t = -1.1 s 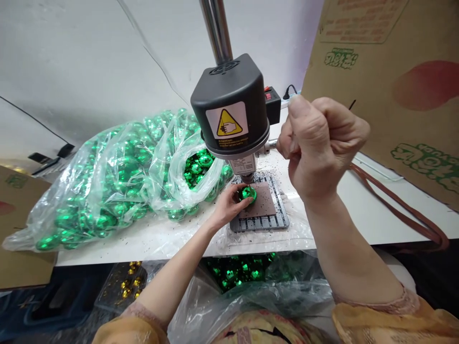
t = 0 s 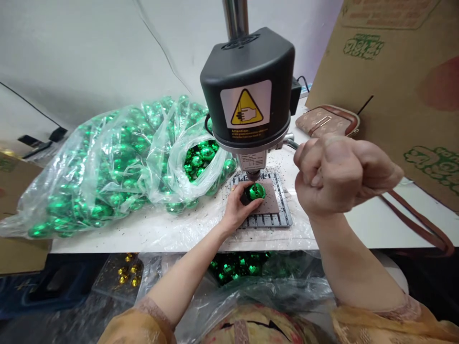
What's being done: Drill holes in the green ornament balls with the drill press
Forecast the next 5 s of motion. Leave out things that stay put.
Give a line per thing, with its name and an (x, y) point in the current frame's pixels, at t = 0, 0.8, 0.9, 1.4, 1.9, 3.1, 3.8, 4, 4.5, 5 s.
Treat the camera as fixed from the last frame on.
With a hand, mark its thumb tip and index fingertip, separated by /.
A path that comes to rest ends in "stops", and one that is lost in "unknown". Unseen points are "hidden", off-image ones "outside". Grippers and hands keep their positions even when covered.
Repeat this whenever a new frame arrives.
drill press feed lever: (293, 144) (293, 143) (290, 141) (290, 140) (290, 138) (302, 136) (302, 137) (299, 137) (296, 143) (293, 148)
left hand: (263, 198)/(255, 184) (263, 198)/(255, 184) (263, 197)/(251, 183) (251, 295)/(263, 287) (213, 157)/(207, 148) (253, 200)/(249, 185) (265, 198)/(256, 184) stops
right hand: (324, 147)/(339, 182) (313, 124)/(327, 170) (328, 87)/(334, 147) (329, 71)/(329, 133) (333, 75)/(329, 137) (335, 76)/(335, 145) (336, 69)/(336, 140) (329, 79)/(340, 144) (322, 137)/(336, 180) (312, 167)/(334, 193)

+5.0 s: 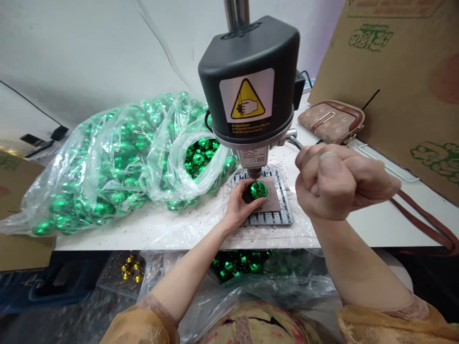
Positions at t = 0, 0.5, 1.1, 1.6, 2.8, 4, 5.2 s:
drill press feed lever: (296, 143) (296, 138) (293, 134) (294, 134) (303, 133) (298, 138) (298, 136)
green ornament ball: hidden hidden hidden (203, 164) (252, 188) (257, 191) (257, 190)
left hand: (266, 197)/(256, 182) (265, 196)/(255, 181) (243, 259)/(244, 242) (205, 172)/(207, 160) (259, 194)/(251, 178) (263, 198)/(257, 181) (264, 197)/(256, 180)
right hand: (316, 163)/(338, 190) (331, 112)/(340, 167) (339, 70)/(334, 138) (340, 73)/(333, 145) (339, 74)/(351, 146) (338, 136)/(340, 180) (329, 96)/(335, 159)

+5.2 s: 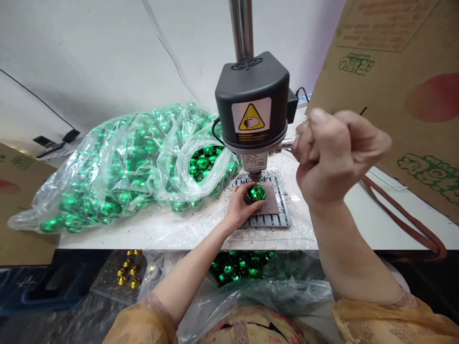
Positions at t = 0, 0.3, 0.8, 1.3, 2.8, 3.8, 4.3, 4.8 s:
green ornament ball: (257, 194) (251, 229) hidden hidden hidden hidden hidden hidden
green ornament ball: hidden hidden hidden (205, 167) (254, 194) (257, 194) stops
left hand: (264, 200)/(257, 184) (260, 239)/(255, 220) (201, 172)/(205, 167) (209, 171)/(209, 160) (260, 200)/(253, 185) (264, 201)/(257, 186) stops
right hand: (311, 117)/(319, 163) (315, 96)/(322, 144) (316, 100)/(314, 146) (317, 101)/(320, 150) (320, 105)/(319, 151) (311, 149)/(329, 182) (301, 165)/(325, 190) unknown

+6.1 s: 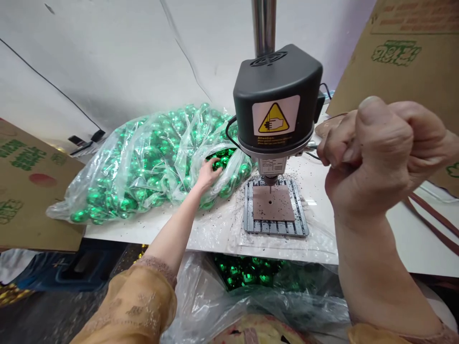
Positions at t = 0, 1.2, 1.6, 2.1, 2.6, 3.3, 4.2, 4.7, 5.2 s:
drill press feed lever: (314, 146) (322, 146) (318, 148) (314, 153) (315, 156) (313, 148) (310, 144) (314, 144) (318, 147)
green ornament ball: (218, 165) (269, 196) (271, 197) (271, 198) (272, 198) (260, 235) hidden hidden hidden
green ornament ball: hidden hidden hidden hidden hidden hidden hidden (224, 161) (256, 194)
left hand: (223, 168)/(220, 161) (275, 203)/(267, 187) (276, 208)/(268, 189) (277, 208)/(269, 190) (277, 208)/(269, 190) (268, 245)/(260, 225) unknown
right hand: (359, 108)/(359, 162) (360, 106)/(365, 163) (356, 126)/(363, 177) (344, 159)/(364, 195) (327, 180)/(352, 206) (358, 92)/(361, 153) (357, 89)/(350, 141) (357, 88)/(356, 144) (359, 85)/(361, 145)

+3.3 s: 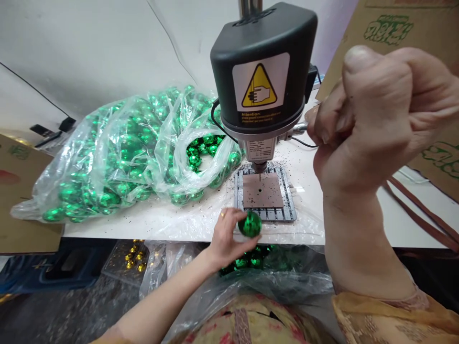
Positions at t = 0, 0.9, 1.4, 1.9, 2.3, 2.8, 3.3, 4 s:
drill press feed lever: (303, 127) (300, 122) (304, 122) (308, 125) (311, 123) (311, 124) (305, 131) (303, 137)
green ornament ball: hidden hidden (212, 150) (246, 183) (255, 184) (260, 186) stops
right hand: (356, 53)/(354, 129) (355, 49)/(344, 116) (356, 47)/(349, 120) (358, 43)/(354, 121) (364, 35)/(354, 121) (355, 62)/(352, 138) (341, 119)/(356, 171) (322, 155)/(344, 185)

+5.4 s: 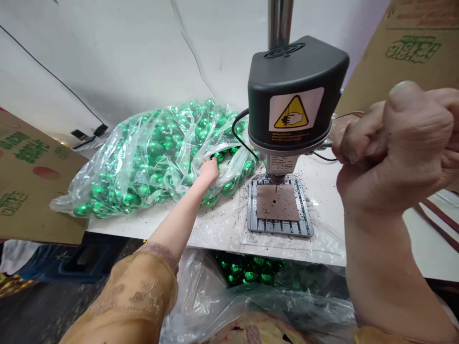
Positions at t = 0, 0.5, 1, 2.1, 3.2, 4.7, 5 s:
drill press feed lever: (328, 144) (332, 143) (339, 142) (335, 146) (329, 156) (330, 140) (332, 142)
green ornament ball: hidden (232, 165) (266, 190) (276, 197) (276, 197) hidden hidden
left hand: (216, 167)/(218, 161) (237, 166)/(232, 155) (272, 195)/(267, 179) (282, 207)/(275, 187) (283, 206)/(274, 188) unknown
right hand: (392, 94)/(374, 151) (392, 94)/(381, 155) (389, 100)/(387, 159) (373, 136)/(387, 189) (333, 185)/(358, 209) (386, 90)/(379, 149) (395, 88)/(378, 152)

